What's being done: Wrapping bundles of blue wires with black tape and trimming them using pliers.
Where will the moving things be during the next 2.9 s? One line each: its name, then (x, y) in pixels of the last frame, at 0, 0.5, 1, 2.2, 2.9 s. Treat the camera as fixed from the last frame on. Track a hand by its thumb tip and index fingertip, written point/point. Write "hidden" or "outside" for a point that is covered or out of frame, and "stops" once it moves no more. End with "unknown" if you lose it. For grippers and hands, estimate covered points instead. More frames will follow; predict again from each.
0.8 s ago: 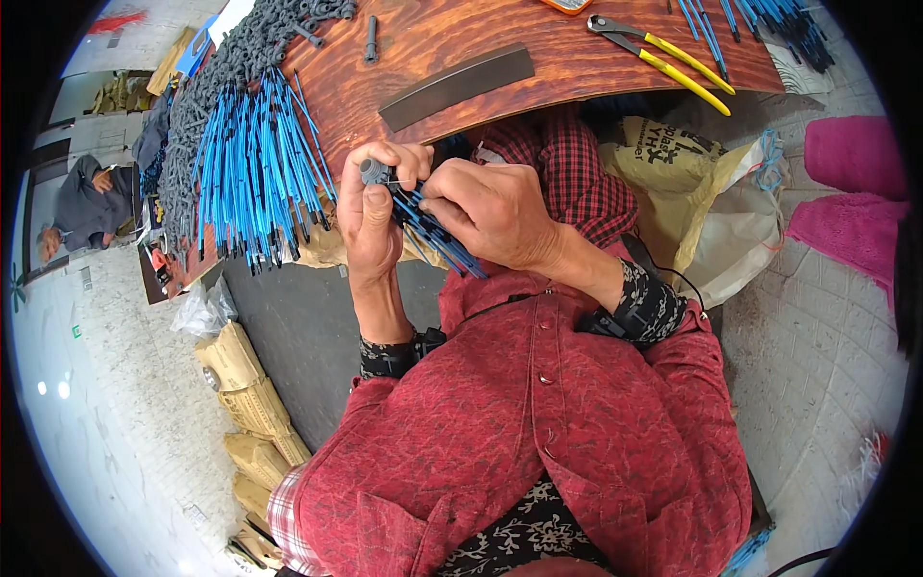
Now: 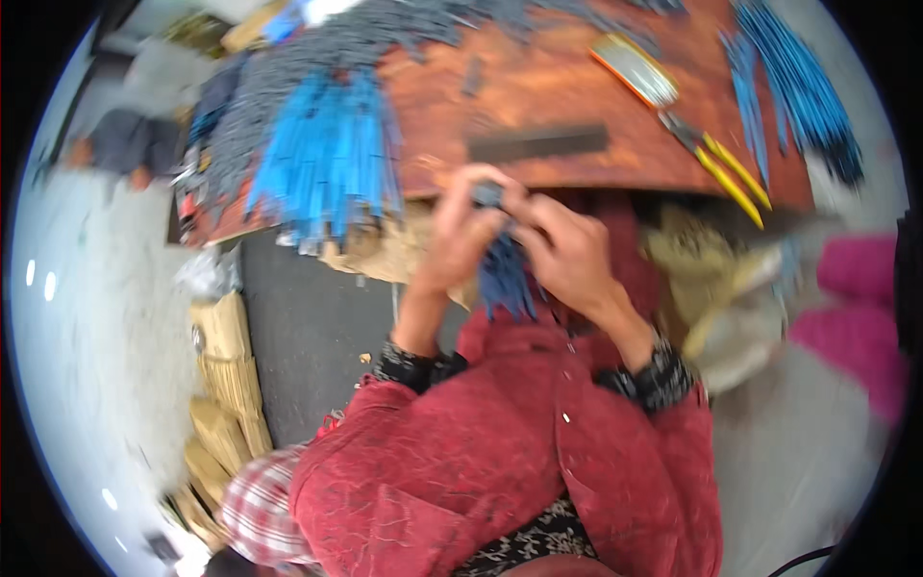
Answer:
bundle of blue ribs with a gray hub: (500, 254) (521, 272) (523, 250) (523, 257) (528, 251)
yellow-handled pliers: (711, 162) (711, 162) (711, 162) (541, 134) (612, 242)
left hand: (503, 216)/(505, 185) (542, 215)/(544, 184) (531, 201)/(536, 172) (535, 210)/(539, 182) (543, 200)/(542, 172)
right hand: (519, 228)/(520, 215) (560, 203)/(560, 197) (611, 167)/(620, 153) (546, 187)/(564, 173) (629, 288)/(643, 301)

